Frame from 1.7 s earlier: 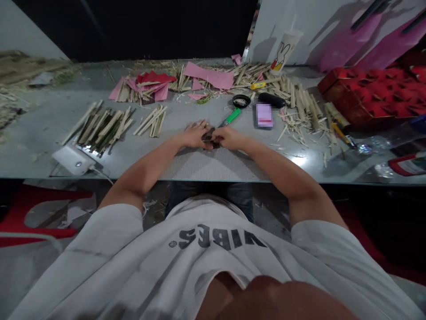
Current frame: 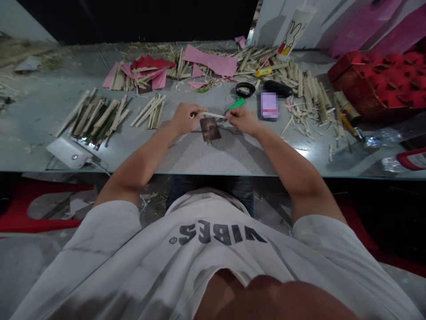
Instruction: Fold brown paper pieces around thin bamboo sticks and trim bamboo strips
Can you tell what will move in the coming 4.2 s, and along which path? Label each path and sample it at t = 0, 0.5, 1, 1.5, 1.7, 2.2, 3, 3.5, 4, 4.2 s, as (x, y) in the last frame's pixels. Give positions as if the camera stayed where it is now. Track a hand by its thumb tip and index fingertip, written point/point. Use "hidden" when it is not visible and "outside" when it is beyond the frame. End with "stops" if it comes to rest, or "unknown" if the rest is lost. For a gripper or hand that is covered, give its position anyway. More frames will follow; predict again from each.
thin bamboo strip: (214, 116) (213, 125) (213, 126) (213, 126) (212, 129) (212, 131) (215, 126) (214, 128) (228, 125) (228, 131)
brown paper square: (210, 129) (211, 129) (211, 131) (212, 132) (211, 132) (212, 133) (214, 134) (213, 134) (218, 140) (221, 140)
left hand: (202, 115)/(206, 114) (210, 135)/(209, 122) (212, 138)/(212, 122) (212, 139)/(213, 123) (211, 140)/(212, 124) (211, 140)/(213, 124) (213, 141)/(215, 126) (212, 142)/(216, 119) (216, 144)/(225, 119) (219, 142)/(225, 124)

